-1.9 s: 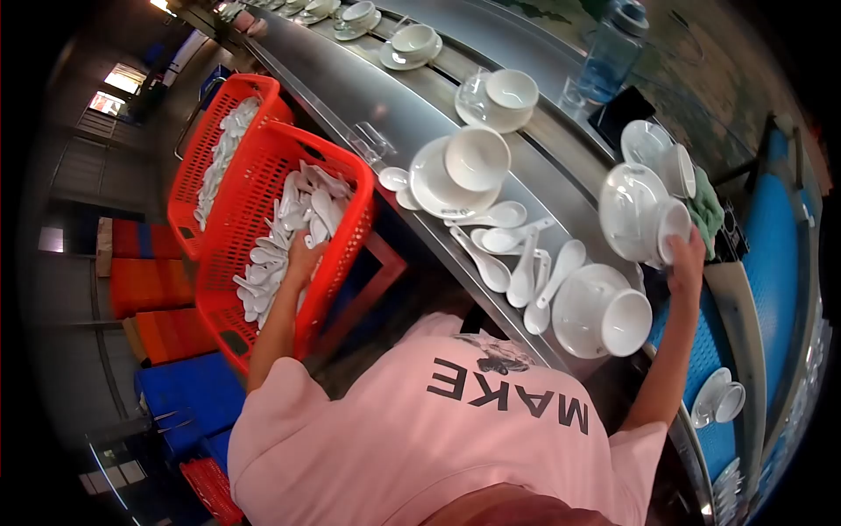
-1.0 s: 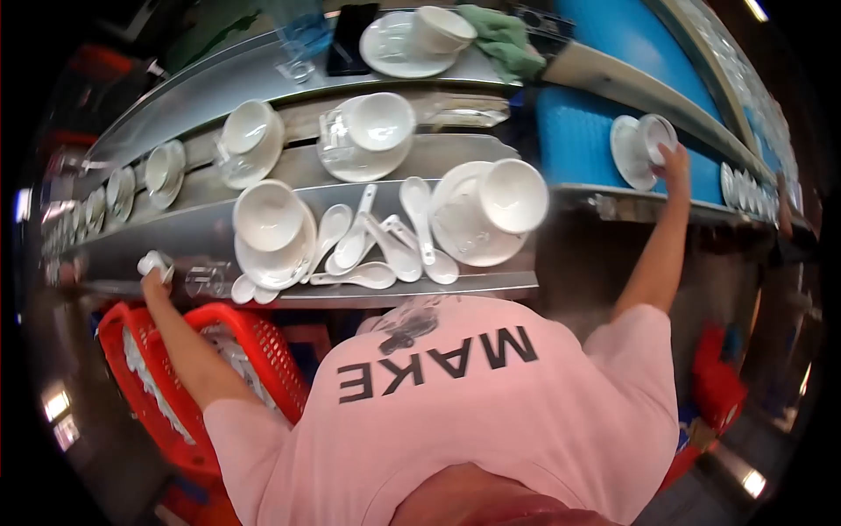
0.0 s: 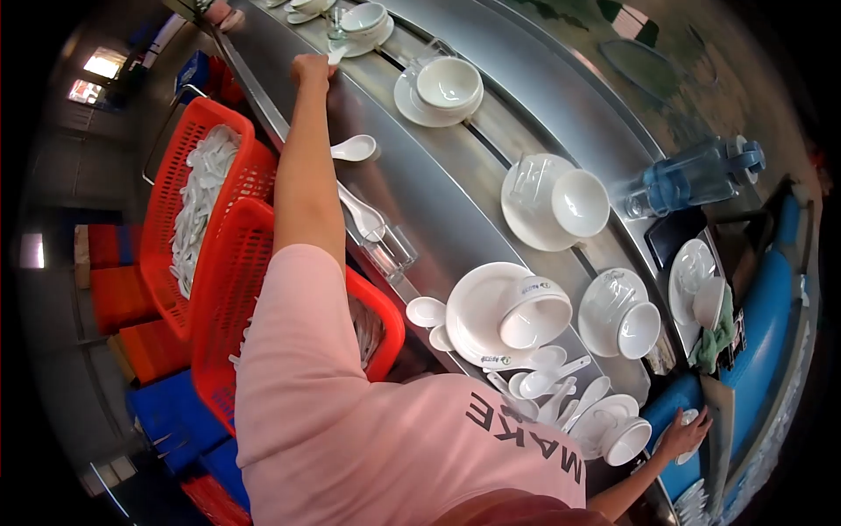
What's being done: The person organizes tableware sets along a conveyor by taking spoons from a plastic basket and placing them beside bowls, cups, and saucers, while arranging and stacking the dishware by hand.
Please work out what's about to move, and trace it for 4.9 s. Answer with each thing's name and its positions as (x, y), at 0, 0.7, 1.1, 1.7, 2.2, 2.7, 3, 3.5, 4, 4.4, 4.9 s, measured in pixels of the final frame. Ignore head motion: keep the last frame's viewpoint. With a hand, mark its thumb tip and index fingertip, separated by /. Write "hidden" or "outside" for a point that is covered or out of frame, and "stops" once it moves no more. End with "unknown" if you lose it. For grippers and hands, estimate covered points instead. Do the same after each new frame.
white dish set with glass: hidden hidden hidden hidden (689, 482) (689, 482) (689, 482) (685, 458) (679, 455) (668, 410) (625, 326)
white ceramic spoon: (352, 149) (362, 128) (387, 94) hidden hidden hidden hidden hidden hidden hidden hidden
white ceramic spoon: (361, 214) (361, 214) (361, 214) (361, 214) (474, 202) (547, 234) hidden hidden hidden hidden hidden
white ceramic spoon: (426, 312) (426, 312) (426, 312) (426, 312) (426, 312) (426, 312) (426, 312) (426, 312) (423, 304) (478, 221) (485, 246)
left hand: (326, 60)/(323, 61) (351, 116)/(358, 93) (383, 92)/(379, 90) (385, 146)/(358, 141) (459, 222)/(471, 195) (541, 252)/(550, 220) (455, 320)/(463, 301) (433, 301)/(434, 294) (430, 301)/(428, 290) (462, 233)/(458, 228) (485, 241)/(476, 231)
right hand: (689, 409)/(710, 405) (694, 440)/(709, 441) (692, 445)/(706, 453) (691, 450)/(703, 461) (632, 467)/(636, 464) (567, 395)/(568, 390) (584, 421)/(587, 414) (704, 443)/(712, 432) (684, 438)/(696, 425) (677, 374)/(683, 357) (703, 449)/(713, 433)

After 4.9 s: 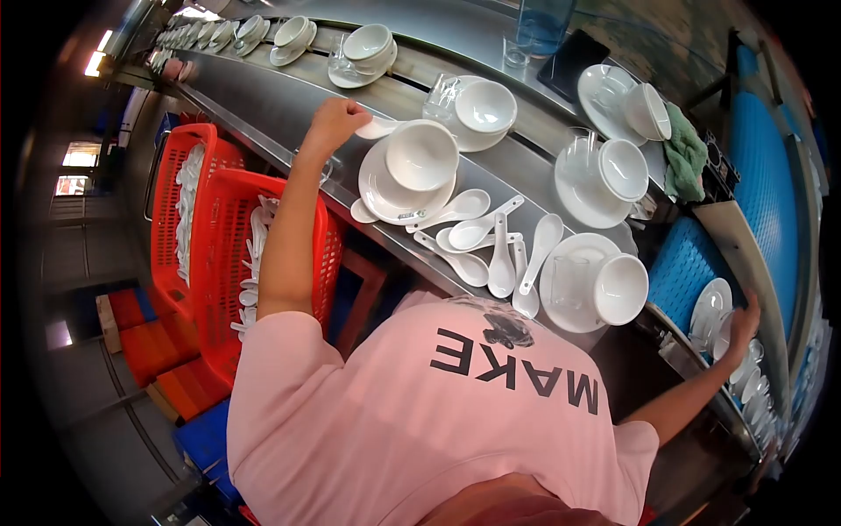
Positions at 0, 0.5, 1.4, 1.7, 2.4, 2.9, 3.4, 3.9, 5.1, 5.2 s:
white dish set with glass: (714, 316) (700, 301) (307, 50) stops
white dish set with glass: hidden hidden (712, 318) (712, 318) (690, 282) (621, 204) (581, 174) stops
white dish set with glass: hidden hidden hidden hidden hidden (722, 321) (717, 311) (697, 286) (585, 179) (585, 179)
white dish set with glass: hidden hidden hidden hidden hidden hidden hidden (739, 353) (726, 333) (726, 333)
clear drinking glass: (316, 164) (316, 164) (341, 140) (374, 179) stops
white ceramic spoon: (363, 212) (363, 212) (363, 212) (363, 212) (340, 111) hidden hidden hidden hidden hidden
left hand: (365, 118)/(361, 117) (372, 117)/(373, 115) (345, 150)/(330, 138) (342, 159)/(335, 145) (312, 110)/(308, 111) (233, 158)/(228, 155) (292, 254)/(275, 247) (314, 245)/(292, 221) (325, 127)/(325, 117) (312, 112)/(314, 110)
right hand: (744, 311)/(749, 287) (718, 306)/(724, 294) (646, 204)/(643, 188) (745, 298)/(752, 273) (707, 300)/(715, 281) (659, 225)/(659, 202) (739, 317)/(755, 307) (705, 313)/(716, 297) (749, 345)/(753, 353) (737, 345)/(739, 349)

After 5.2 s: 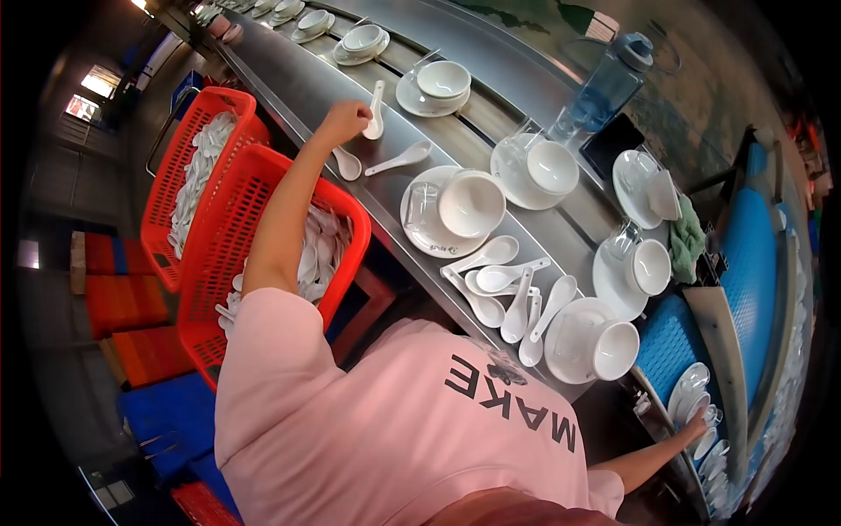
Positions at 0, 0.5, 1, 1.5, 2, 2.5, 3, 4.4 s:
white dish set with glass: (691, 398) (686, 370) (648, 280) (620, 267) (353, 13) stops
white dish set with glass: (590, 342) (590, 342) (590, 342) (590, 342) (583, 342) (635, 314) (455, 107) (455, 107)
white dish set with glass: hidden hidden (708, 391) (708, 391) (708, 391) (708, 391) (708, 391) (637, 278)
clear drinking glass: hidden hidden (468, 89) (468, 89) (468, 89) (468, 89) (437, 71) (395, 67)
white ceramic spoon: (374, 113) (394, 87) hidden hidden hidden hidden hidden hidden
white ceramic spoon: (402, 158) (402, 158) (399, 119) (411, 107) hidden hidden hidden hidden
white ceramic spoon: (346, 163) (346, 163) (346, 163) (346, 163) (362, 158) (386, 104) hidden hidden
left hand: (367, 121)/(368, 119) (405, 109)/(403, 106) (381, 114)/(393, 102) (403, 120)/(405, 99) (373, 137)/(372, 133) (377, 94)/(371, 95) (441, 83)/(440, 89) (374, 99)/(371, 89)
right hand: (699, 410)/(701, 414) (685, 406)/(698, 398) (665, 292)/(672, 273) (646, 280)/(648, 261) (620, 344)/(621, 321) (667, 324)/(670, 311) (675, 303)/(678, 295) (649, 291)/(656, 278)

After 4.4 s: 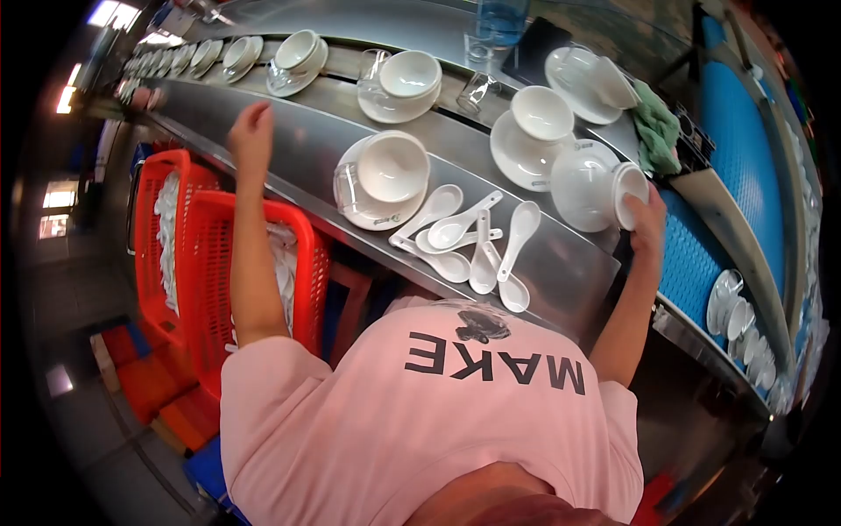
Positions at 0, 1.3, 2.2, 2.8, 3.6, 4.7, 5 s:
white dish set with glass: (595, 185) (309, 59) stops
white dish set with glass: (727, 302) (727, 302) (657, 223) (494, 126) (420, 91) stops
white dish set with greenish glass: hidden hidden hidden (697, 277) (697, 277) (579, 174) (500, 133)
clear drinking glass: (477, 93) (410, 108) (337, 80) (337, 80) (337, 80) hidden hidden
white ceramic spoon: hidden (284, 121) (316, 135) (232, 107) hidden hidden hidden
white ceramic spoon: hidden hidden (312, 167) (312, 167) (312, 167) (328, 157) (308, 109)
left hand: (267, 110)/(264, 102) (273, 139)/(271, 127) (309, 144)/(300, 141) (221, 106)/(219, 104) (262, 160)/(266, 151) (315, 153)/(323, 137) (298, 110)/(298, 111)
right hand: (627, 195)/(632, 177) (385, 88)/(381, 90) (688, 257)/(695, 245) (577, 158)/(579, 137) (678, 181)/(685, 183) (631, 202)/(635, 185) (603, 152)/(601, 146)

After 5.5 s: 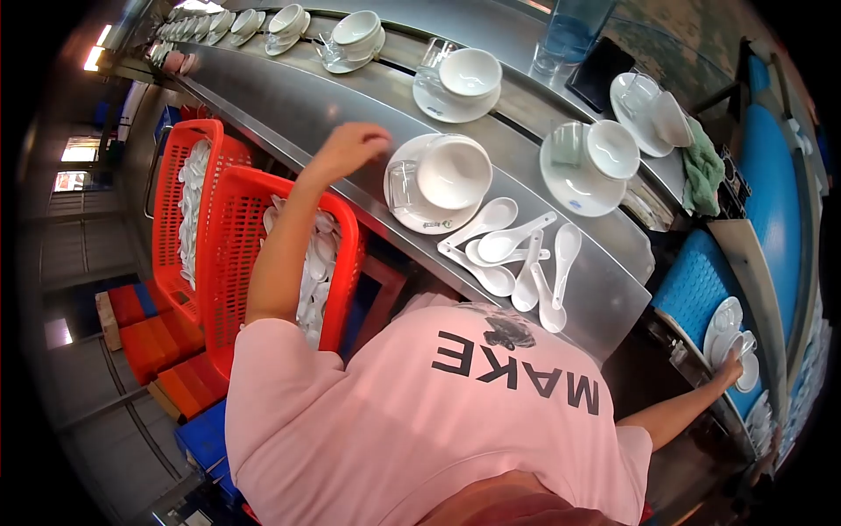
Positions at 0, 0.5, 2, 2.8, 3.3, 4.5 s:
white dish set with glass: (725, 335) (702, 278) (315, 31) stops
white dish set with glass: hidden (740, 353) (719, 316) (568, 149) (385, 53) (385, 53)
white dish set with glass: (649, 114) (649, 114) (649, 114) (649, 114) (648, 111) (651, 168)
white ceramic spoon: hidden hidden (326, 127) (278, 44) hidden hidden
left hand: (379, 140)/(379, 140) (327, 263)/(302, 236) (322, 137)/(314, 127) (261, 57)/(254, 52) (301, 256)/(288, 242) (305, 114)/(300, 104)
right hand: (732, 351)/(733, 359) (710, 300)/(718, 287) (723, 339)/(732, 330) (657, 188)/(661, 181) (693, 120)/(684, 126) (678, 195)/(681, 177)

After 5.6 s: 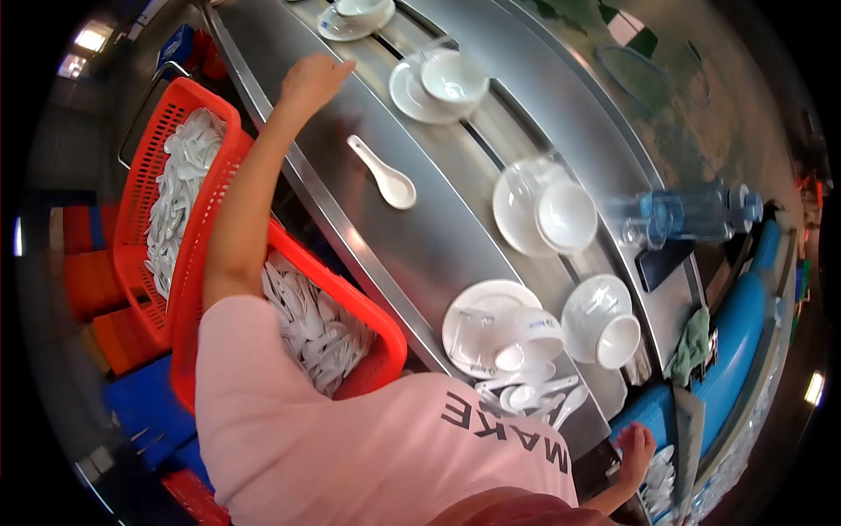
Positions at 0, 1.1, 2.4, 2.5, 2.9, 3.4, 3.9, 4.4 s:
white dish set with glass: hidden (654, 459) (634, 363) (623, 350) (620, 341) stops
white dish set with glass: hidden hidden (660, 487) (660, 487) (660, 487) (660, 487) (656, 471) (649, 438)
white ceramic spoon: (385, 175) (345, 50) hidden hidden hidden hidden hidden hidden
bunch of white ceramic spoons: hidden hidden hidden hidden (300, 322) (407, 285) (441, 250) (416, 239)
left hand: (351, 67)/(333, 74) (333, 44)/(339, 42) (331, 347)/(320, 324) (322, 337)/(312, 320) (333, 325)/(319, 310) (416, 283)/(410, 245) (445, 259)/(459, 236) (406, 237)/(413, 218)
right hand: (641, 427)/(635, 425) (557, 429)/(552, 429) (656, 389)/(662, 369) (648, 374)/(652, 353) (602, 466)/(595, 467) (564, 399)/(569, 392) (655, 478)/(669, 474) (642, 450)/(652, 448)

